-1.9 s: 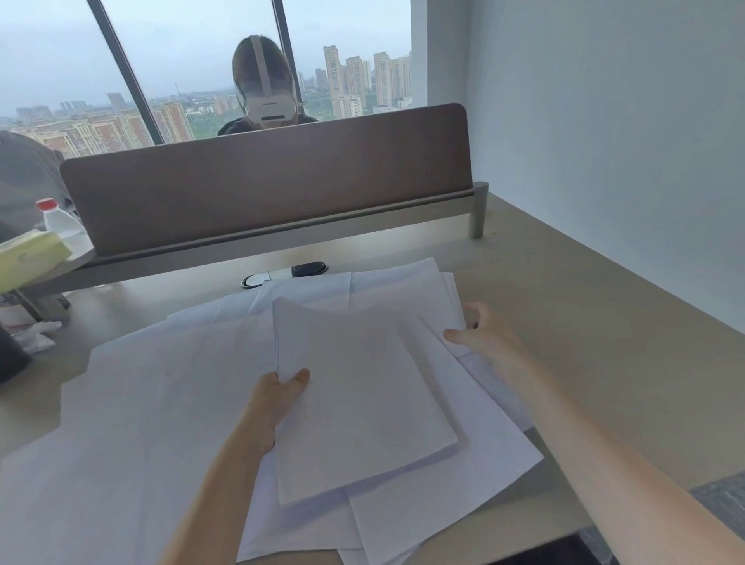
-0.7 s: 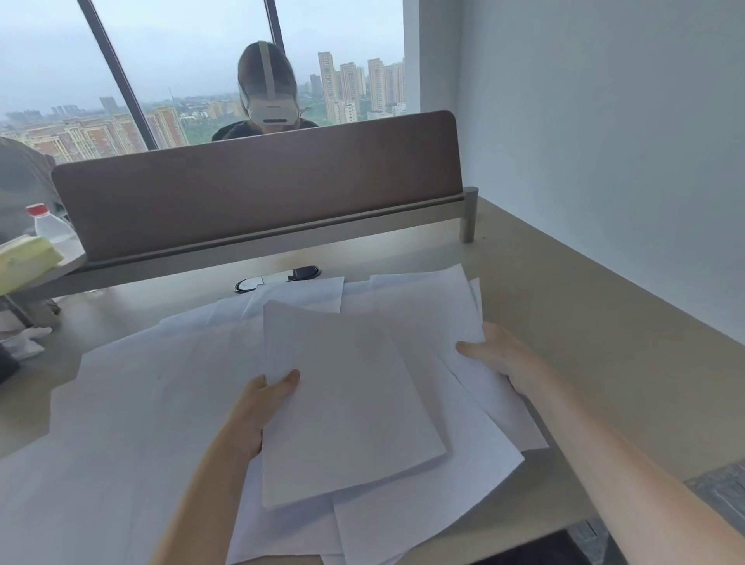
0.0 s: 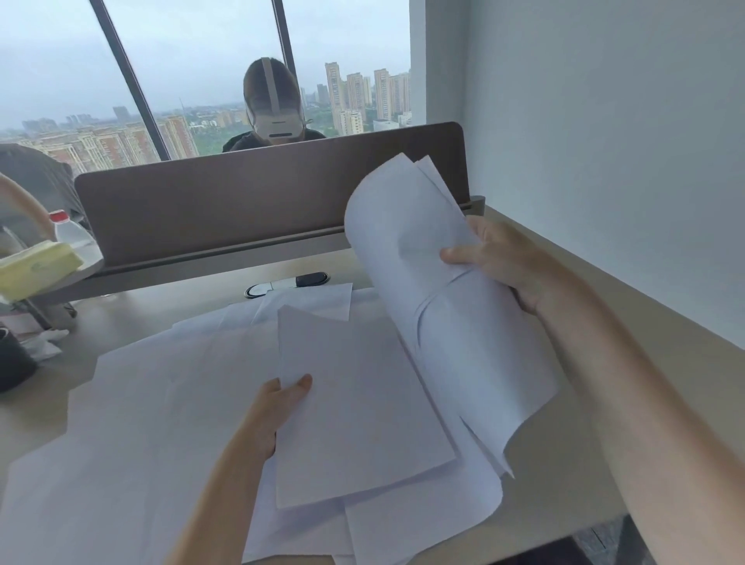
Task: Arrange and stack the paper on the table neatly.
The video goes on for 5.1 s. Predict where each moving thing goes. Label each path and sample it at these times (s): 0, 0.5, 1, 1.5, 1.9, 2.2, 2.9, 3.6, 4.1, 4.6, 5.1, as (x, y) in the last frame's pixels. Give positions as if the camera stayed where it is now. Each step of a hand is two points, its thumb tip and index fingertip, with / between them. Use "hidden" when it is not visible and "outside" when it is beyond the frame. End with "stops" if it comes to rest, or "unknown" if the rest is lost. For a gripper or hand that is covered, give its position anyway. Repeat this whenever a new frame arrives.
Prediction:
stack of white paper: (355, 404) (301, 450) (353, 387) (341, 250) (340, 288) (342, 325) (344, 321) (321, 318) (311, 326) (320, 354) (292, 404)
bunch of loose white sheets: (448, 297) (381, 376) hidden hidden hidden hidden hidden hidden hidden hidden hidden
bunch of loose white sheets: hidden hidden (408, 478) (408, 478) (408, 478) (408, 478) (408, 478) (408, 478) (408, 478) (408, 478) (408, 417)
left hand: (313, 378)/(315, 384) (276, 333)/(301, 349) (318, 367)/(321, 357) (297, 309)/(307, 304) (303, 306)/(301, 294) (299, 310)/(298, 300) (320, 334)/(316, 319) (292, 338)/(299, 336) (284, 363)/(287, 346) (277, 351)/(284, 364) (253, 403)/(261, 414)
right hand: (443, 256)/(431, 244) (426, 335)/(417, 325) (403, 349)/(399, 336) (414, 289)/(410, 254) (408, 263)/(404, 260) (407, 277)/(402, 260) (405, 303)/(398, 283) (383, 316)/(375, 295) (376, 324)/(371, 294) (371, 336)/(363, 323) (395, 392)/(413, 358)

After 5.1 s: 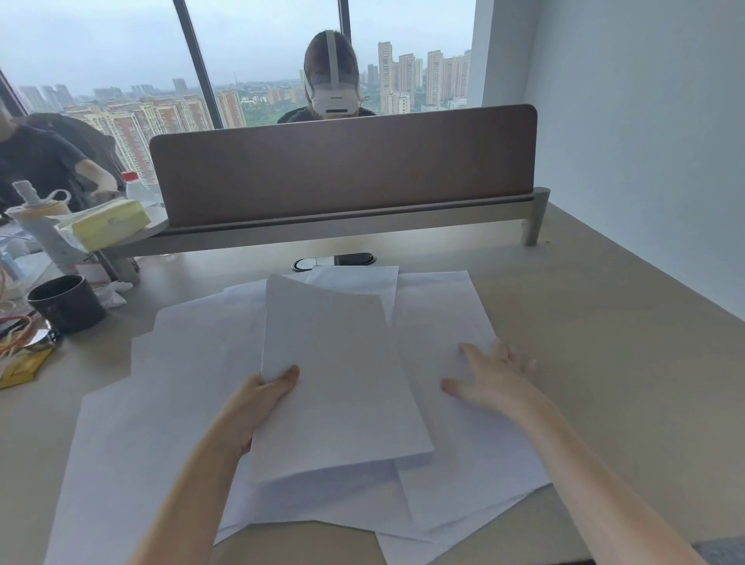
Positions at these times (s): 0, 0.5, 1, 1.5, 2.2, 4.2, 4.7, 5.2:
stack of white paper: (338, 379) (342, 376) (344, 375) (340, 369) (334, 369) hidden (380, 370) (385, 388)
bunch of loose white sheets: (460, 408) (453, 383) (456, 384) (467, 401) (454, 390) hidden hidden hidden
left hand: (301, 372)/(308, 384) (309, 366)/(314, 376) (313, 364)/(317, 374) (305, 359)/(307, 368) (299, 359)/(301, 369) unknown
right hand: (440, 380)/(460, 349) (440, 354)/(459, 329) (453, 346)/(465, 317) (462, 357)/(468, 368) (445, 356)/(443, 344) unknown

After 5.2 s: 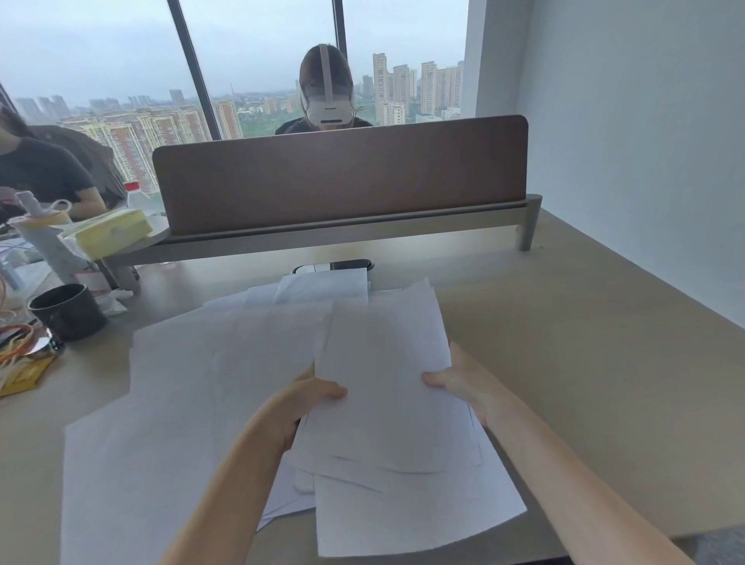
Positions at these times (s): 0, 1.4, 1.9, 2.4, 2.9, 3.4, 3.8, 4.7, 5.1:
stack of white paper: (384, 390) (381, 305) (379, 306) (382, 312) (375, 301) (373, 305) (349, 331) (234, 409) (244, 409)
bunch of loose white sheets: (239, 361) (239, 361) (239, 361) (239, 361) (239, 361) (239, 361) (239, 361) (305, 368) (302, 367)
left hand: (343, 395)/(345, 370) (340, 317)/(345, 306) (332, 292)/(331, 275) (339, 304)/(334, 288) (335, 307)/(336, 299) (345, 339)/(348, 335) (317, 336)/(320, 332) (189, 411)/(193, 413) (199, 412)/(206, 414)
right hand: (419, 378)/(426, 353) (451, 252)/(449, 236) (458, 197)/(524, 120) (460, 218)/(472, 190) (440, 283)/(425, 281) (431, 311)/(431, 315) (404, 313)/(409, 321) (333, 377)/(368, 356) (334, 366)/(357, 335)

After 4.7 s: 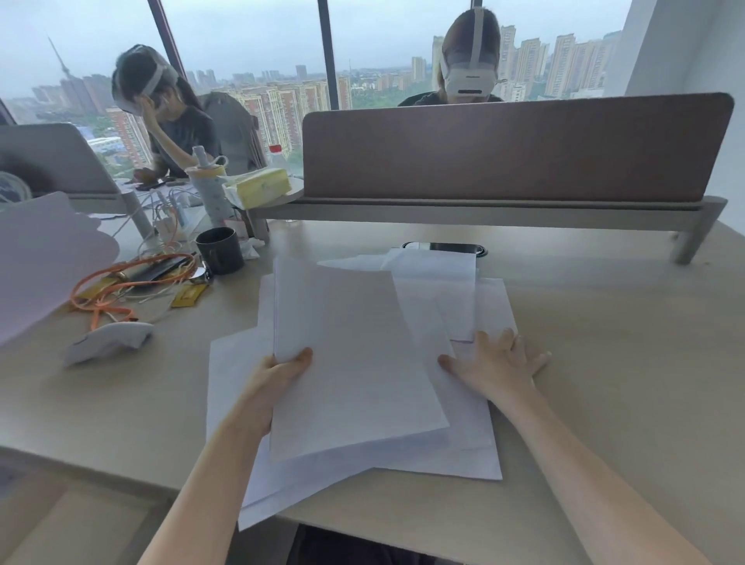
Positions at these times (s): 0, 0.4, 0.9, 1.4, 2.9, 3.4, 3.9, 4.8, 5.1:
stack of white paper: (349, 361) (356, 363) (366, 366) (347, 357) (334, 405) (343, 365) (302, 397) (328, 370) (311, 383)
bunch of loose white sheets: (442, 338) (441, 337) (441, 336) (445, 350) (455, 317) (470, 345) (418, 310) (436, 311) (432, 347)
left hand: (314, 353)/(316, 355) (320, 356)/(324, 359) (331, 355)/(329, 360) (311, 346)/(314, 348) (329, 348)/(330, 351) (330, 345)/(329, 347) (317, 360)/(326, 363) (327, 349)/(330, 353) (319, 314)/(326, 343)
right hand: (440, 355)/(475, 343) (443, 344)/(468, 319) (454, 337)/(472, 313) (480, 339)/(480, 339) (477, 228)/(468, 203) (481, 286)/(478, 264) (471, 250)/(465, 221) (466, 237)/(458, 202) (471, 300)/(466, 280)

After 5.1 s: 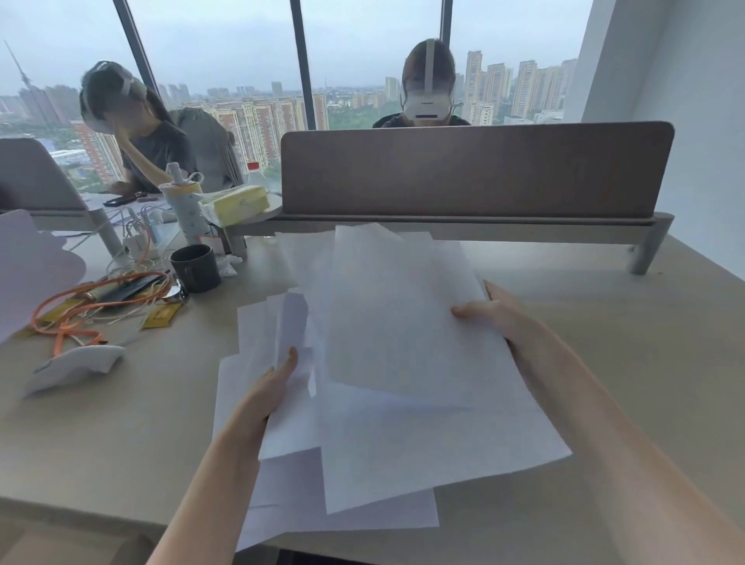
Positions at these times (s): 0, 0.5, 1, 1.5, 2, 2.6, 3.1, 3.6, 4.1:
stack of white paper: (293, 402) (301, 406) (298, 408) (387, 387) (378, 383) (367, 230) (369, 265) (354, 250) (355, 268)
bunch of loose white sheets: (413, 361) (410, 390) (409, 351) hidden hidden hidden hidden hidden hidden
left hand: (301, 332)/(307, 360) (322, 342)/(319, 355) (299, 337)/(307, 348) (340, 348)/(338, 360) (342, 360)/(336, 353) (324, 287)/(318, 269) (327, 310)/(325, 294) (293, 285)/(285, 263) (312, 291)/(305, 266)
right hand: (449, 314)/(443, 294) (446, 361)/(439, 350) (460, 357)/(455, 333) (437, 348)/(434, 347) (415, 340)/(413, 339) (431, 265)/(432, 231) (437, 282)/(433, 249) (425, 265)/(421, 233) (415, 269)/(424, 243)

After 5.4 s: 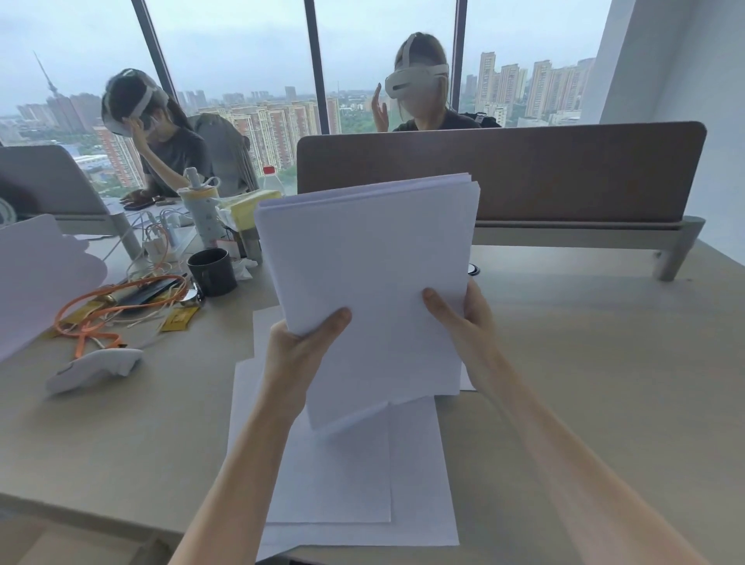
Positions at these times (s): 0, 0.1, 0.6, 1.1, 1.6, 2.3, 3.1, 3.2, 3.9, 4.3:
stack of white paper: (375, 297) (374, 306) (347, 338) (326, 371) (308, 359) (323, 360) (319, 379) (320, 380) (317, 380) (311, 376)
bunch of loose white sheets: (355, 466) (355, 466) (355, 466) (355, 466) (370, 449) (376, 460) (364, 492) (360, 491) (351, 485) (352, 479)
left hand: (350, 315)/(347, 308) (347, 324)/(343, 311) (313, 347)/(315, 355) (286, 373)/(291, 381) (270, 361)/(277, 369) (286, 363)/(291, 372) (279, 377)/(284, 387) (277, 377)/(283, 387) (278, 376)/(281, 385) (271, 375)/(279, 383)
right hand: (428, 293)/(431, 273) (428, 308)/(429, 287) (417, 334)/(415, 353) (411, 388)/(415, 372) (431, 385)/(430, 379) (425, 378)/(430, 368) (397, 380)/(400, 379) (394, 381)/(396, 390) (402, 365)/(413, 362) (381, 370)/(377, 370)

